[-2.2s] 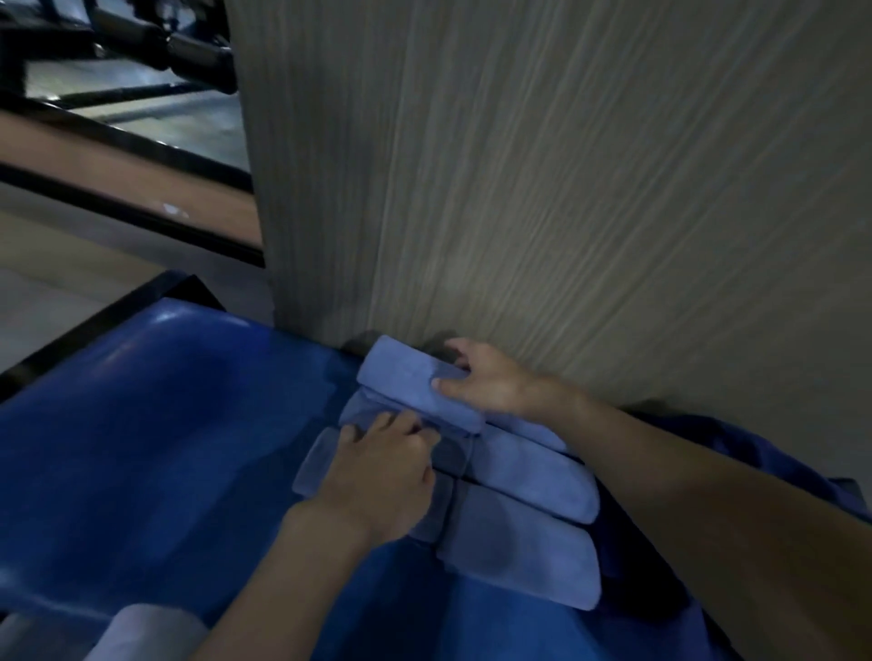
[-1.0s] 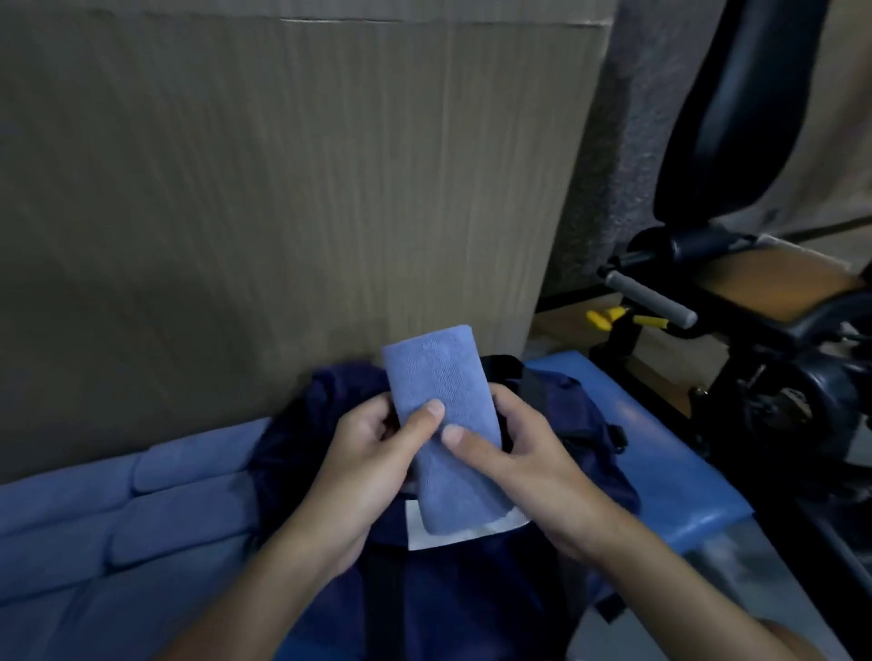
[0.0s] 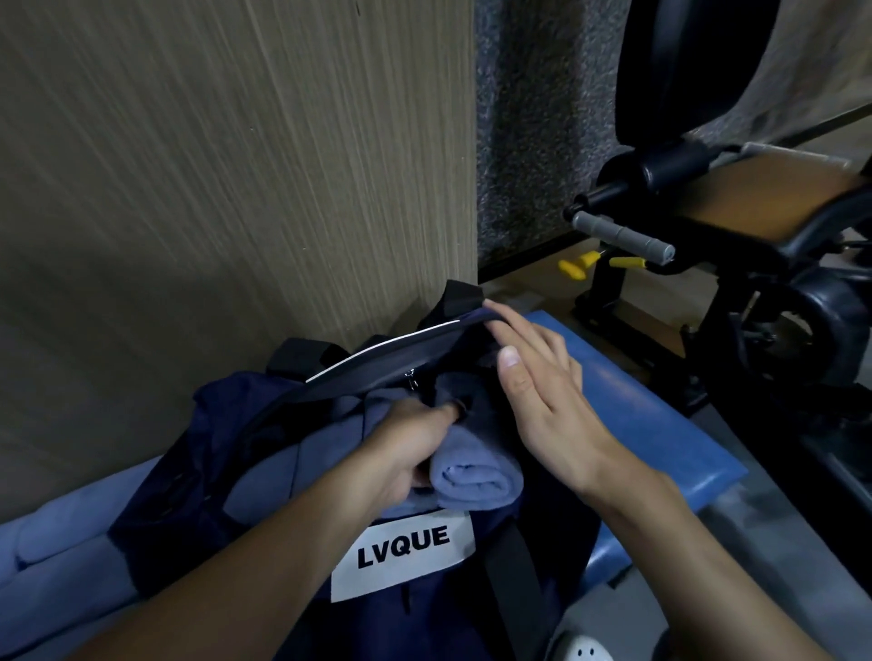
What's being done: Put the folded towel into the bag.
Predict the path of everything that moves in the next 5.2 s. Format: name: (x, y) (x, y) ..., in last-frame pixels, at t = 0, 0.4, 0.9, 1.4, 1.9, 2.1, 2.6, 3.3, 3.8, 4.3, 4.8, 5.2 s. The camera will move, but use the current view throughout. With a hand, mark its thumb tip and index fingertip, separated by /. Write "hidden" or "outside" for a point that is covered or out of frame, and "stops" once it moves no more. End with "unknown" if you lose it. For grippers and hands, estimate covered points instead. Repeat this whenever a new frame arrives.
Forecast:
rolled blue towel: (470, 443) (454, 434) (460, 431) (450, 426) (449, 429) (448, 428) (446, 438) (455, 425) stops
rolled blue towel: (68, 641) (68, 641) (68, 641) (68, 641) (68, 641) (68, 641) (68, 641) (68, 641) (68, 641) outside (130, 581) (405, 516)
navy duffel bag: (395, 532) (395, 528) (396, 529) (390, 525) (392, 526) (392, 523) (397, 533) (407, 528) (407, 528) (407, 528) (407, 528) (391, 561)
left hand: (457, 404)/(462, 420) (445, 399)/(428, 398) (455, 429)/(452, 394) (459, 462)/(457, 403) (458, 476)/(458, 405) (461, 472)/(462, 401) (458, 477)/(453, 410) outside/(22, 642) outside outside outside/(74, 596) (280, 527)/(283, 487)
right hand: (506, 344)/(474, 315) (525, 347)/(492, 317) (529, 359)/(505, 344) (499, 381)/(498, 317) (505, 427)/(503, 312) (505, 427)/(503, 311) (496, 438)/(499, 320) (101, 604)/(88, 581) outside outside (26, 585)/(149, 480) (370, 490)/(384, 430)

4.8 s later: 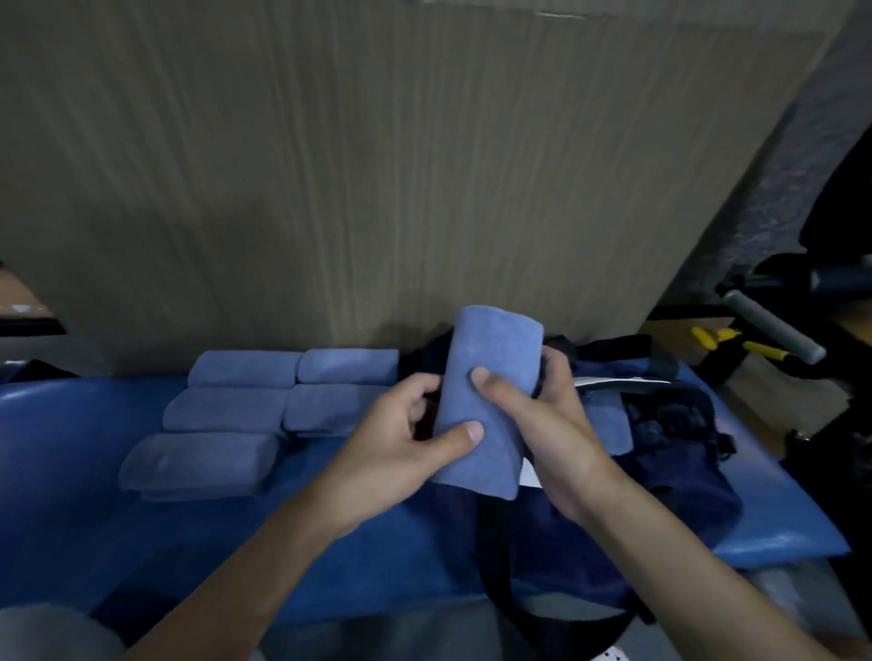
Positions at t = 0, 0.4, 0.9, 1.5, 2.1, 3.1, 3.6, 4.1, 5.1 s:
rolled blue towel: (488, 398) (636, 437) (568, 420) (494, 372) (471, 370) (466, 374) (463, 376) hidden hidden
rolled blue towel: (200, 463) (200, 463) (200, 463) (200, 463) (200, 463) (200, 463) (200, 463) (200, 463) (182, 489)
navy duffel bag: (579, 484) (554, 480) (565, 473) (569, 452) (569, 451) (565, 461) (566, 462) (545, 436) (545, 436)
left hand: (477, 424)/(473, 390) (532, 414)/(529, 394) (492, 390)/(530, 305) (483, 378)/(523, 285) (474, 374)/(509, 282) (465, 392)/(500, 299) (462, 392)/(496, 303) (407, 393)/(424, 359) (145, 491)/(177, 478)
right hand: (474, 372)/(506, 349) (631, 407)/(642, 378) (560, 394)/(570, 364) (491, 344)/(512, 327) (452, 349)/(480, 325) (442, 401)/(455, 342) (445, 395)/(455, 349) (466, 388)/(466, 404) (171, 501)/(187, 488)

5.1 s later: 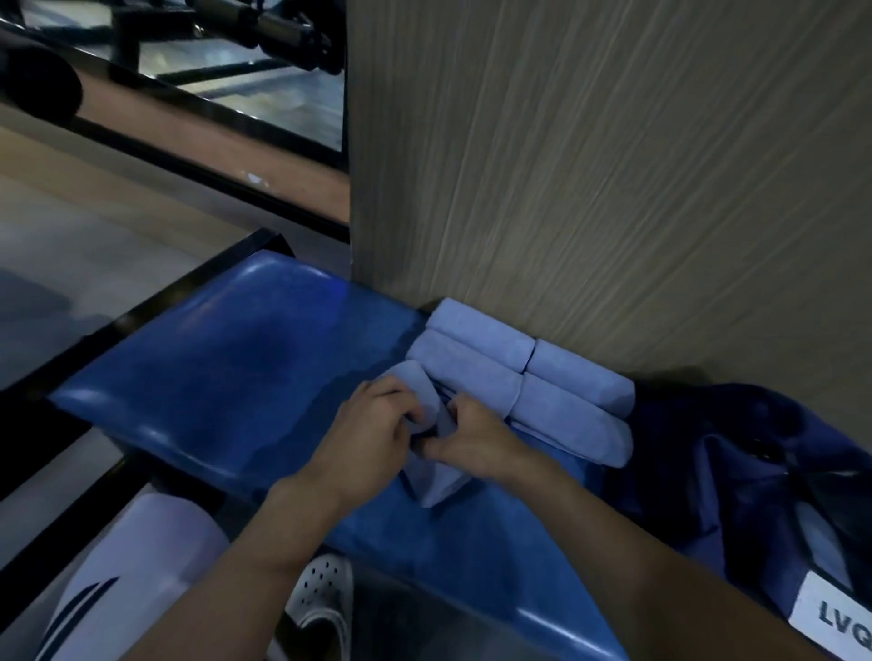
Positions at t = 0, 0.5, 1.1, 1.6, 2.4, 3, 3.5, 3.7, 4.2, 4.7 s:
rolled blue towel: (425, 433) (643, 428) outside outside (823, 486) (825, 480) (849, 491) (841, 493) (837, 496) outside
navy duffel bag: (770, 525) (770, 525) (782, 618) (792, 605) (807, 593) (815, 598) (817, 602) (814, 604) (810, 606) (805, 617)
left hand: (397, 420)/(424, 420) (609, 418)/(587, 356) outside outside (803, 435)/outside (826, 473)/outside (807, 476)/outside (806, 480)/outside (792, 482)/outside (824, 482)/outside
right hand: (414, 440)/(431, 436) (614, 433)/(627, 423) outside outside (796, 460)/(816, 445) (767, 466)/(818, 452) (753, 496)/(783, 444) (743, 507)/(775, 447) (743, 496)/(773, 445) (796, 507)/(785, 464)

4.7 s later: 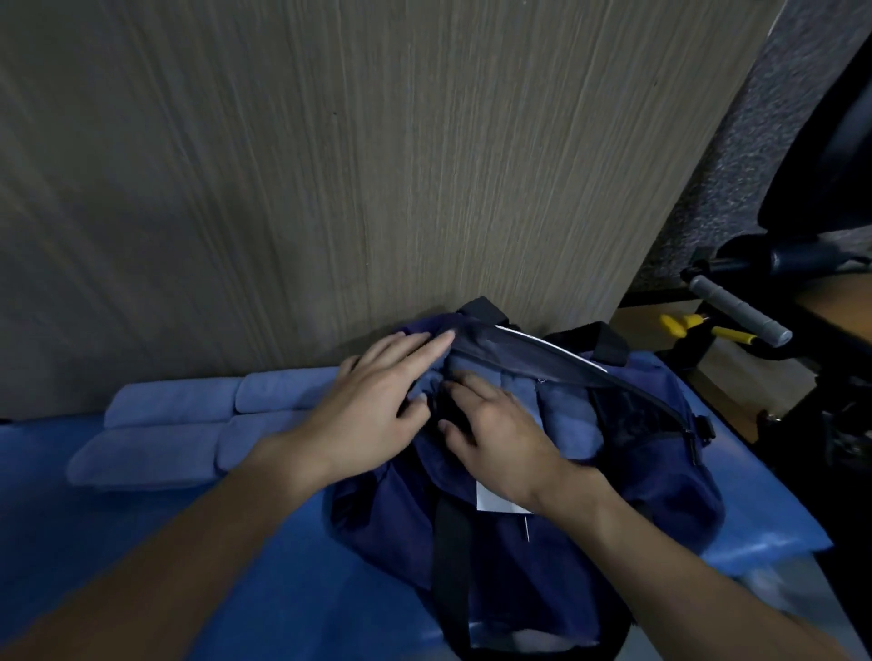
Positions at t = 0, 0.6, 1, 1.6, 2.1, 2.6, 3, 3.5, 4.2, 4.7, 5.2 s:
rolled blue towel: (252, 436) (252, 436) (294, 444) (259, 389) (464, 421) (524, 466) (556, 405) (541, 401) (537, 407) (529, 408) (526, 407)
navy duffel bag: (525, 484) (527, 456) (527, 456) (527, 456) (527, 456) (519, 490) (529, 465) (533, 464) (537, 465) (539, 463) (551, 461)
left hand: (426, 391)/(451, 321) (181, 496)/(185, 435) (172, 489)/(178, 435) (195, 426)/(195, 393) (468, 421)/(463, 406) (529, 448)/(527, 460) (562, 378)/(542, 395) (546, 391)/(542, 373) (555, 426)/(545, 379) (545, 428)/(538, 377) (535, 428)/(534, 375)
right hand: (440, 416)/(439, 381) (253, 438)/(260, 429) (266, 469)/(281, 423) (215, 380)/(254, 353) (521, 338)/(491, 369) (631, 380)/(589, 369) (670, 314)/(611, 295) (689, 307)/(622, 288) (680, 317)/(621, 291) (675, 316)/(620, 295) (685, 326)/(627, 306)

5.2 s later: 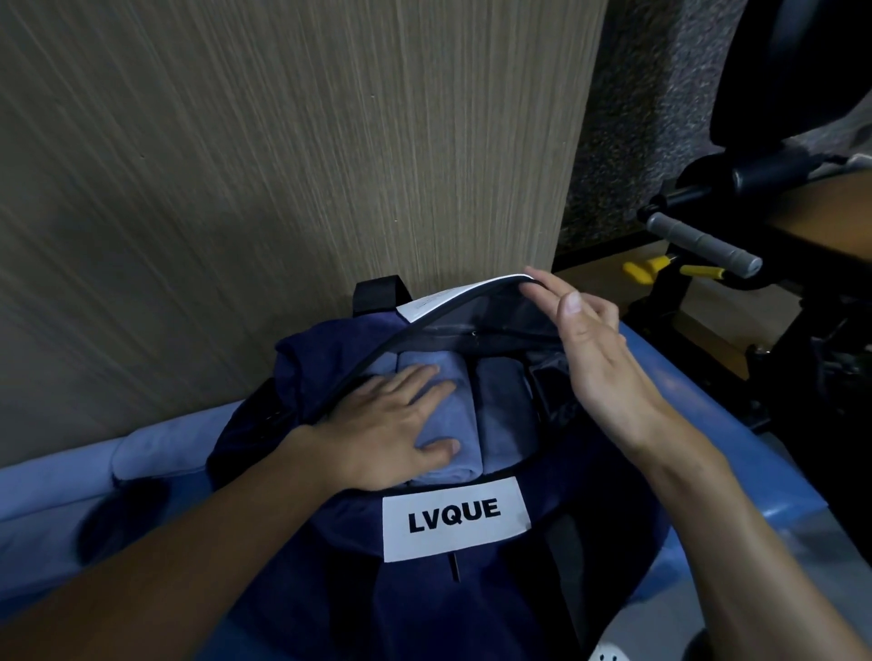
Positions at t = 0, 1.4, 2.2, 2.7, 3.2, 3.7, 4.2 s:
rolled blue towel: (443, 416) (430, 389) stops
rolled blue towel: (48, 545) (51, 543) (9, 542) (282, 422) (491, 503) (542, 418) (511, 400)
navy duffel bag: (443, 497) (83, 575) (83, 575) (83, 575) (433, 526) (443, 491) (442, 487)
left hand: (455, 439)/(453, 373) outside outside (208, 462)/(132, 349) (471, 488)/(495, 414) (520, 389)/(526, 354) (492, 377)/(509, 354)
right hand: (579, 295)/(522, 277) (3, 534)/(42, 512) outside (230, 462)/(268, 412) (618, 365)/(560, 395) (638, 266)/(546, 281) (658, 256)/(557, 282)

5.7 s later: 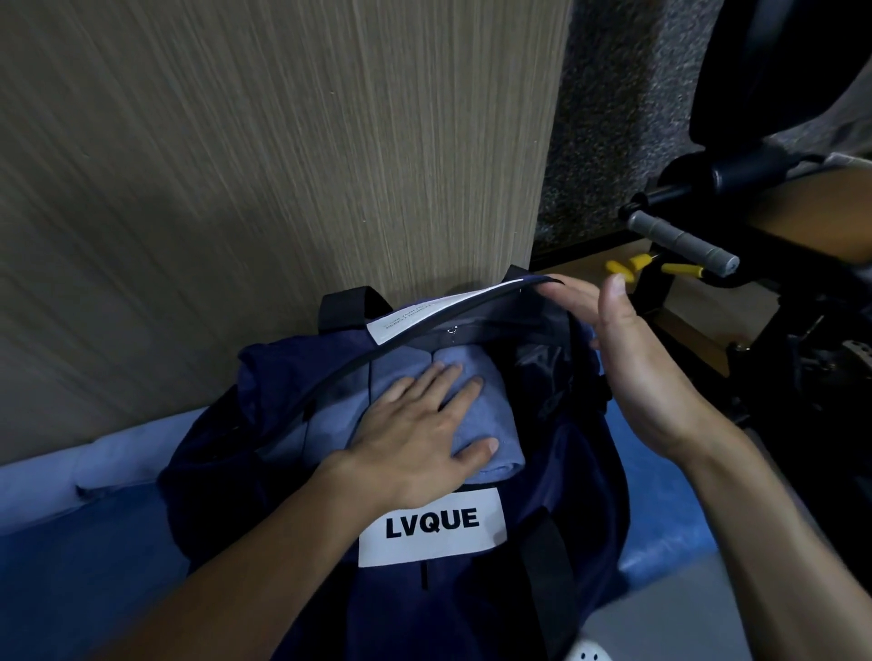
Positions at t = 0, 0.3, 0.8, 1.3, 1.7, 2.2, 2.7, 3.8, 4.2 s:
rolled blue towel: (136, 454) (136, 454) (136, 454) (136, 454) (136, 454) (136, 454) (135, 477) (397, 444) (372, 490)
navy duffel bag: (409, 504) (410, 504) (411, 501) (415, 505) (448, 450) (448, 450) (448, 450) (428, 514) (432, 494)
left hand: (492, 435)/(482, 366) (493, 440)/(481, 368) (494, 447)/(484, 385) (462, 449)/(456, 408) (46, 521)/(85, 512) (33, 537)/(27, 471) (38, 539)/(33, 475) (309, 431)/(325, 374) (290, 423)/(309, 292)
right hand: (619, 276)/(534, 283) (620, 280)/(535, 288) (549, 343)/(522, 301) (490, 383)/(480, 354) (111, 472)/(115, 441) (124, 441)/(156, 419) (95, 498)/(157, 459) (358, 419)/(430, 275) (348, 453)/(378, 354)

